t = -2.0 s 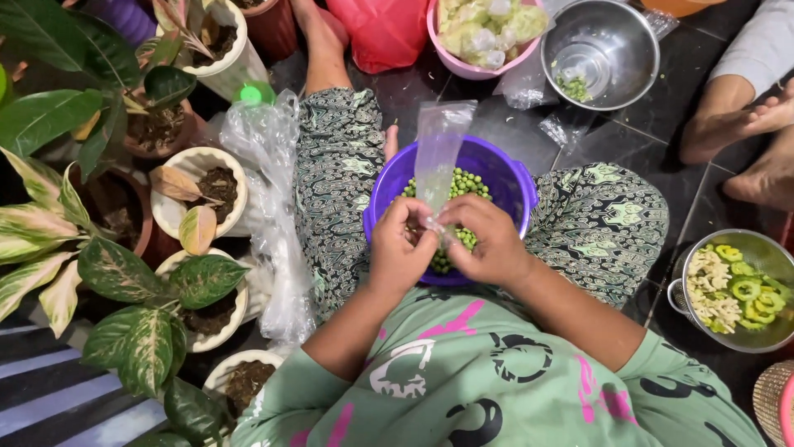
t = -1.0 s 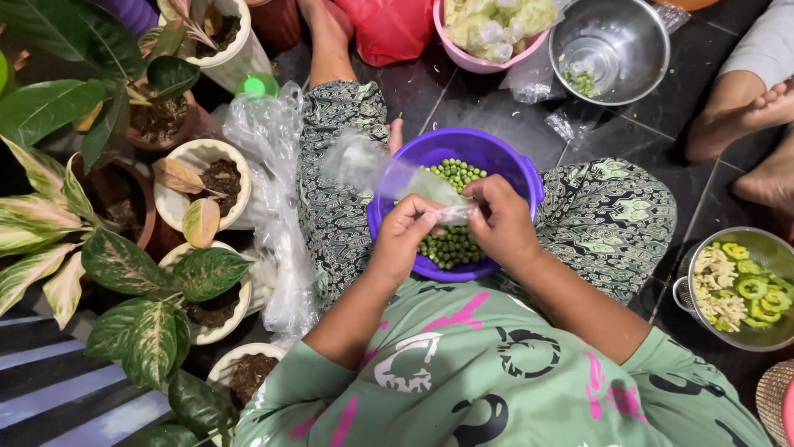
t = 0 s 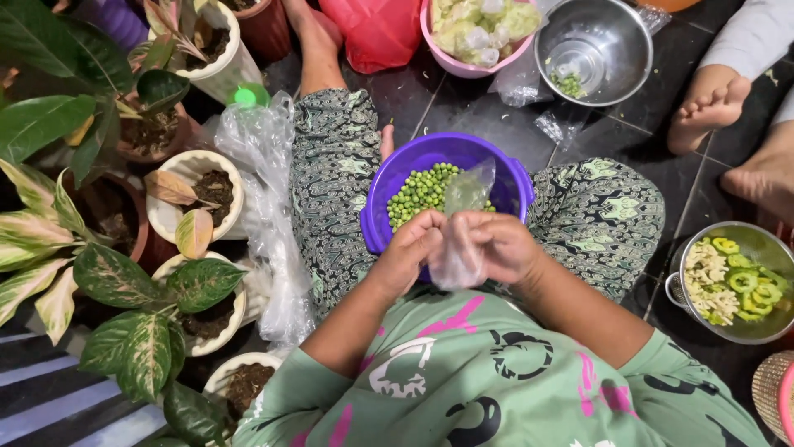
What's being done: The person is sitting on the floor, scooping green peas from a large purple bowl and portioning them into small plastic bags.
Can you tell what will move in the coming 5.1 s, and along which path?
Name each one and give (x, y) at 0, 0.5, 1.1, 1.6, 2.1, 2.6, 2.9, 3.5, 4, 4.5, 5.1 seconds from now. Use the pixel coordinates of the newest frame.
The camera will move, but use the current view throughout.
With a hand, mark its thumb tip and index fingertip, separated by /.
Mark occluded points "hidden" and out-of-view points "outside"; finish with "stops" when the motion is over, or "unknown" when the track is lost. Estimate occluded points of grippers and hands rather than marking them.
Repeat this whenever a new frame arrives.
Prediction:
small clear plastic bag for peas: (462, 223) (435, 201) (440, 212) (431, 184) (444, 184) (433, 232) (425, 226) (393, 201) (406, 194) (435, 204) (429, 205)
left hand: (443, 225)/(448, 229) (432, 213)/(435, 223) (430, 206)/(435, 218) (453, 240)/(431, 201) (431, 227)/(436, 189) (437, 285)/(440, 177) (433, 255)/(436, 185) (438, 217)/(394, 157) (432, 201)/(401, 158) (450, 217)/(432, 176) (448, 219)/(424, 177)
right hand: (473, 235)/(468, 244) (458, 233)/(460, 204) (462, 231)/(458, 226) (464, 210)/(475, 219) (463, 211)/(473, 214) (460, 222)/(471, 232) (446, 197)/(444, 210) (424, 242)/(423, 221) (459, 170)/(448, 180) (502, 135)/(484, 144) (488, 156)/(481, 170)

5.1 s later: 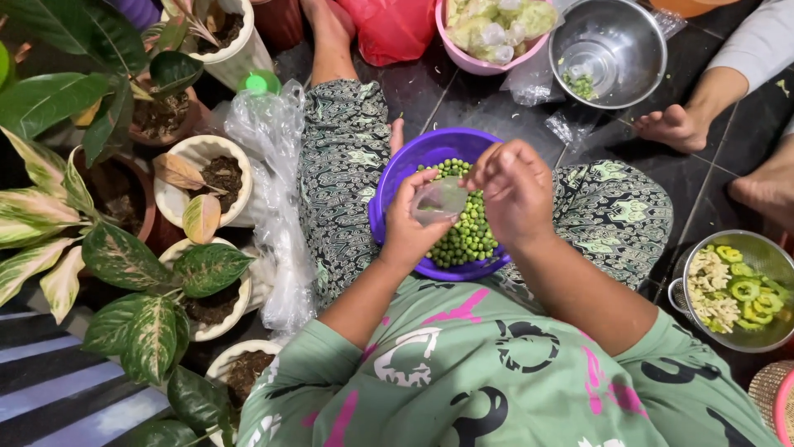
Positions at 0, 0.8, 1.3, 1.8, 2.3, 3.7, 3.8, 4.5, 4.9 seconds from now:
small clear plastic bag for peas: (439, 201) (412, 224) (443, 216) (456, 211) (447, 211) (450, 199) (448, 196) (456, 192) (494, 214)
left hand: (457, 216)/(435, 172) (403, 213)/(408, 205) (430, 199)/(430, 199) (442, 181)/(441, 181) (431, 180)/(431, 179) (432, 171)/(434, 169) (432, 172)/(434, 170) (443, 164)/(445, 164) (477, 258)/(482, 238)
right hand: (503, 153)/(495, 168) (452, 248)/(443, 236) (522, 145)/(498, 149) (499, 166)/(496, 178) (481, 195)/(470, 219) (487, 153)/(479, 149) (470, 167)/(468, 169) (445, 194)/(443, 174) (521, 149)/(501, 156)

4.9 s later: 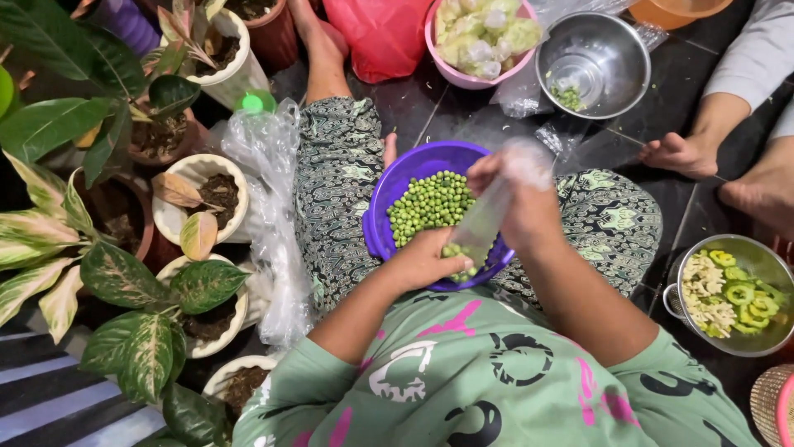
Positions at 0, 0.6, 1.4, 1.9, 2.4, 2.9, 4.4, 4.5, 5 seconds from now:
small clear plastic bag for peas: (481, 223) (494, 244) (422, 212) (441, 237) (436, 221) (447, 238) (569, 100) (565, 101) (535, 150)
left hand: (467, 268)/(472, 247) (468, 287)/(462, 261) (415, 179)/(418, 188) (431, 221)/(437, 210) (423, 220)/(430, 215) (444, 233)/(428, 213) (358, 218)/(355, 208) (342, 213)/(345, 205) (343, 219)/(348, 211)
right hand: (504, 160)/(485, 167) (550, 182)/(542, 162) (437, 270)/(433, 279) (435, 249)/(436, 231) (428, 238)/(439, 233) (450, 230)/(457, 232) (589, 125)/(607, 112) (564, 152)/(570, 137) (530, 134)/(535, 119)

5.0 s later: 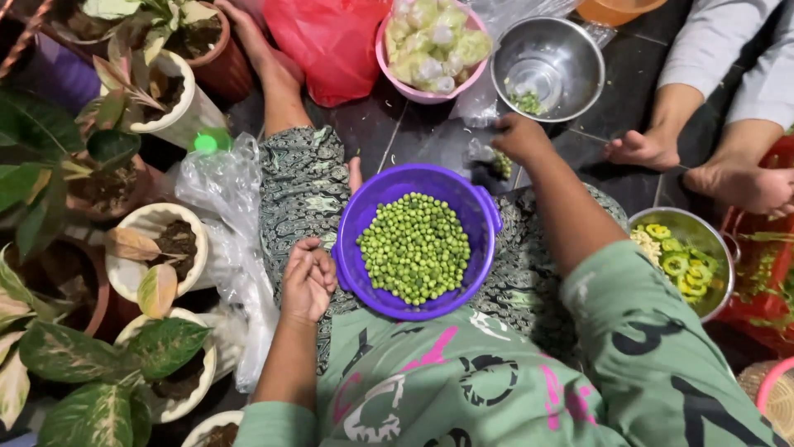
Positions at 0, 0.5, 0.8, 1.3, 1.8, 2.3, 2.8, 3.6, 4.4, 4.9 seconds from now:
small clear plastic bag for peas: (496, 159) (482, 154) (526, 67) (535, 64) stops
small clear plastic bag for peas: hidden hidden (455, 148) (455, 148) (470, 160) (478, 229) (380, 228) (398, 262) (430, 213) (389, 226)
left hand: (308, 252)/(313, 243) (303, 252)/(311, 241) (301, 251)/(310, 240) (299, 254)/(309, 244) (304, 249)/(312, 238) (401, 267)/(398, 250) (376, 216)/(385, 199) (414, 275)/(432, 259) (403, 280)/(411, 249) (419, 273)/(424, 281)
right hand: (492, 142)/(495, 126) (479, 154)/(483, 148) (529, 89)/(556, 87) (466, 114)/(471, 104) (506, 158)/(517, 160) (472, 255)/(475, 247) (409, 298)/(410, 288) (435, 273)/(441, 272) (432, 270)/(443, 268) (440, 260)/(441, 259)

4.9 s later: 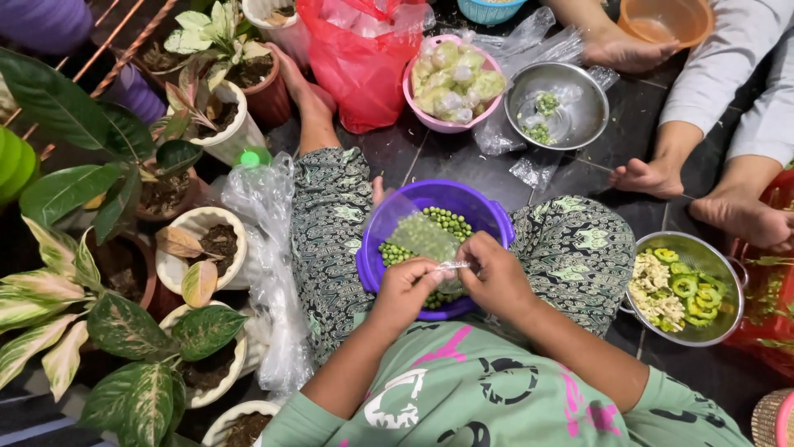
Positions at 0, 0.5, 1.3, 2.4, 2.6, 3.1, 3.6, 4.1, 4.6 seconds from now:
small clear plastic bag for peas: (416, 233) (421, 264) (439, 254) (434, 237) (434, 238) (442, 239) (439, 257) (424, 260) (378, 246)
left hand: (443, 273)/(447, 280) (437, 276)/(430, 288) (443, 286)/(444, 293) (464, 303)/(445, 259) (438, 283)/(428, 238) (428, 259)/(431, 240) (430, 268)/(420, 227) (435, 278)/(431, 223) (388, 255)/(368, 206)
right hand: (461, 265)/(462, 263) (455, 272)/(449, 285) (460, 272)/(456, 282) (462, 257)/(473, 265) (446, 267)/(458, 271) (443, 270)/(459, 275) (455, 262)/(465, 271) (444, 259)/(434, 266) (417, 302)/(415, 255)

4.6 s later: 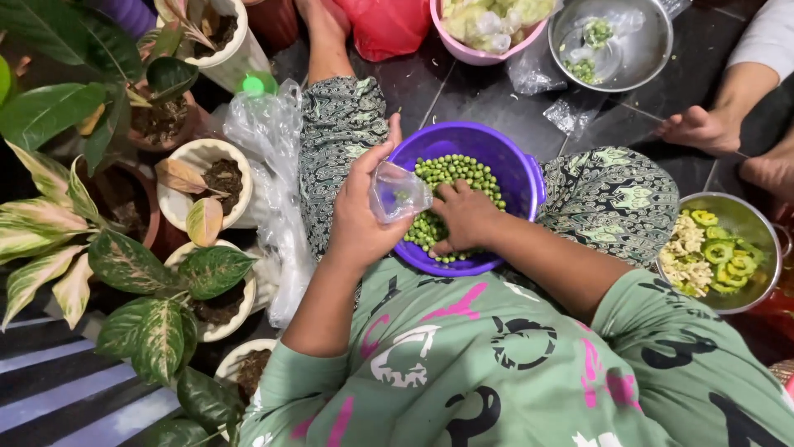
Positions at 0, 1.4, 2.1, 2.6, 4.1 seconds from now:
small clear plastic bag for peas: (398, 194) (451, 193) (440, 194) (427, 196) (435, 196)
left hand: (409, 205)/(390, 148) (456, 216)/(448, 165) (450, 211)/(436, 160) (441, 213)/(423, 156) (446, 213)/(430, 162)
right hand: (433, 254)/(433, 204) (512, 125)/(497, 145) (513, 141)/(487, 173) (450, 252)/(446, 225) (508, 126)/(497, 140)

